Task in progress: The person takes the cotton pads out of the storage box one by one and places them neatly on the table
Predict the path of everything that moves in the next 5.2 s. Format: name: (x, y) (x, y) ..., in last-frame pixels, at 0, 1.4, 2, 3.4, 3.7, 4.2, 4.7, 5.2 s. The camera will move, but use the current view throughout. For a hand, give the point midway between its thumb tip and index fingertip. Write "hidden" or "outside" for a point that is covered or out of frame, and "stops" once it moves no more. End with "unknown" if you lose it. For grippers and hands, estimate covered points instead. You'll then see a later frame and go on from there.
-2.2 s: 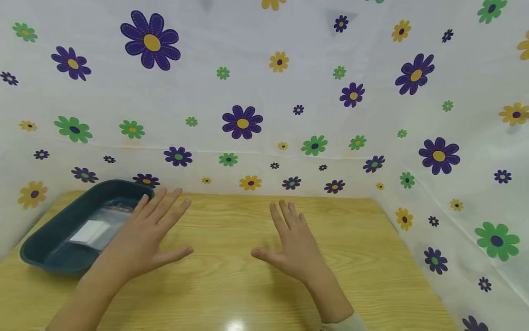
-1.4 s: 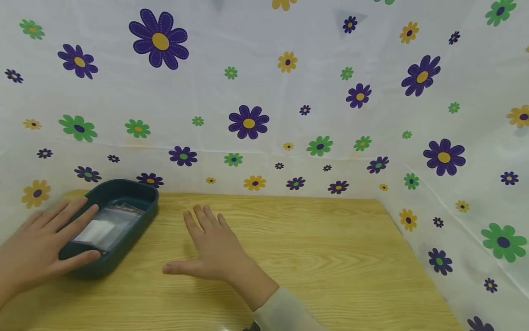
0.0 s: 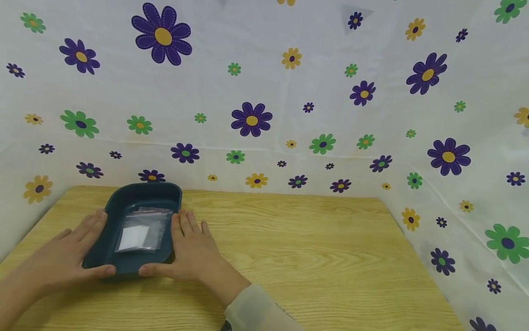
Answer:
dark teal storage box: (137, 230) (180, 224) (195, 224) (222, 223) (226, 222) stops
clear zip bag with cotton pad: (142, 231) (182, 225) (196, 225) (222, 224) stops
left hand: (114, 235) (157, 228) (171, 228) unknown
right hand: (158, 234) (197, 230) (210, 230) (234, 230) (238, 229) (241, 228) (242, 195) (241, 189)

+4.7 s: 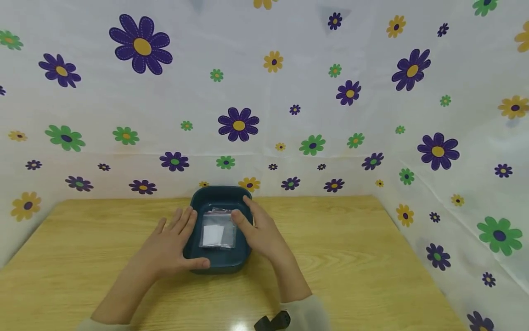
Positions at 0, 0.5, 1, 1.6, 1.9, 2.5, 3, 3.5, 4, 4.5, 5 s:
clear zip bag with cotton pad: (218, 231) (218, 231) (218, 231) (215, 231) (211, 235) (213, 237) (218, 222) (233, 222) (249, 223) (259, 217) (268, 215)
right hand: (232, 201) (231, 194) (226, 203) (228, 203) (220, 206) (202, 221) (223, 207) (238, 203) (248, 208) (257, 204) (266, 201)

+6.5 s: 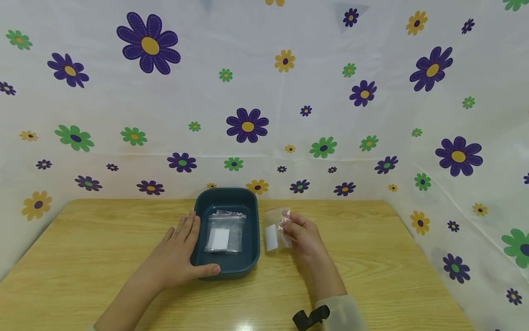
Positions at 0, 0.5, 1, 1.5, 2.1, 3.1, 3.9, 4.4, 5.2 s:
right hand: (274, 216) (273, 219) (273, 223) (275, 222) (275, 223) (275, 223) (261, 210) (239, 200) (227, 211)

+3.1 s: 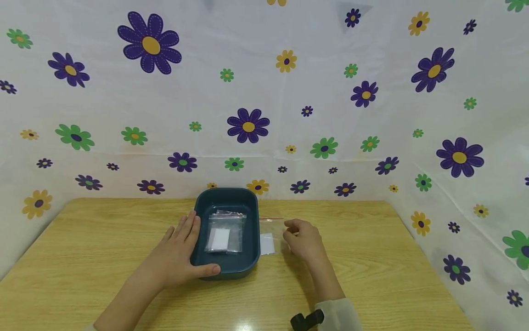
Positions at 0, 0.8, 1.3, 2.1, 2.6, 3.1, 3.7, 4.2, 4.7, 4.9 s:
clear zip bag with cotton pad: (225, 234) (225, 234) (225, 234) (225, 234) (224, 234) (221, 235) (217, 239) (216, 243) stops
right hand: (276, 223) (261, 210) (239, 201) (227, 211) (230, 209) (229, 209) (214, 218) (212, 227) (209, 230) (208, 232)

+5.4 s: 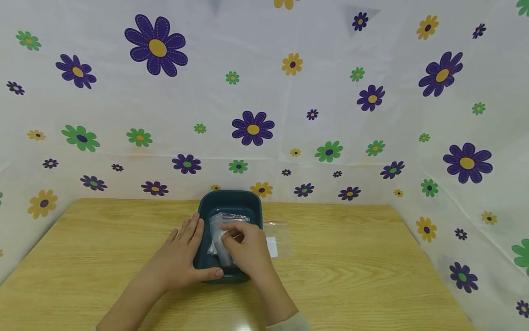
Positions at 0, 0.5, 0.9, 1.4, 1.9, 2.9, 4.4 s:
clear zip bag with cotton pad: (222, 239) (230, 235) (244, 232) (257, 228) (268, 226) (285, 222) (298, 224)
right hand: (216, 228) (225, 223) (241, 218) (255, 214) (266, 211) (284, 206) (295, 209)

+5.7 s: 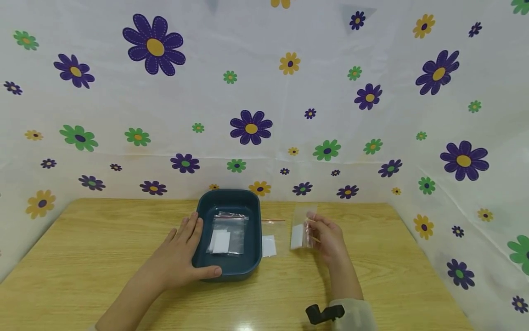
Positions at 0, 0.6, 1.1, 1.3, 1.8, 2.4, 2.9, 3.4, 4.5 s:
clear zip bag with cotton pad: (303, 229) (302, 235) (299, 238) stops
right hand: (297, 215) (297, 220) (295, 223) (296, 222) (302, 225) (306, 224) (302, 222) (277, 210) (239, 203)

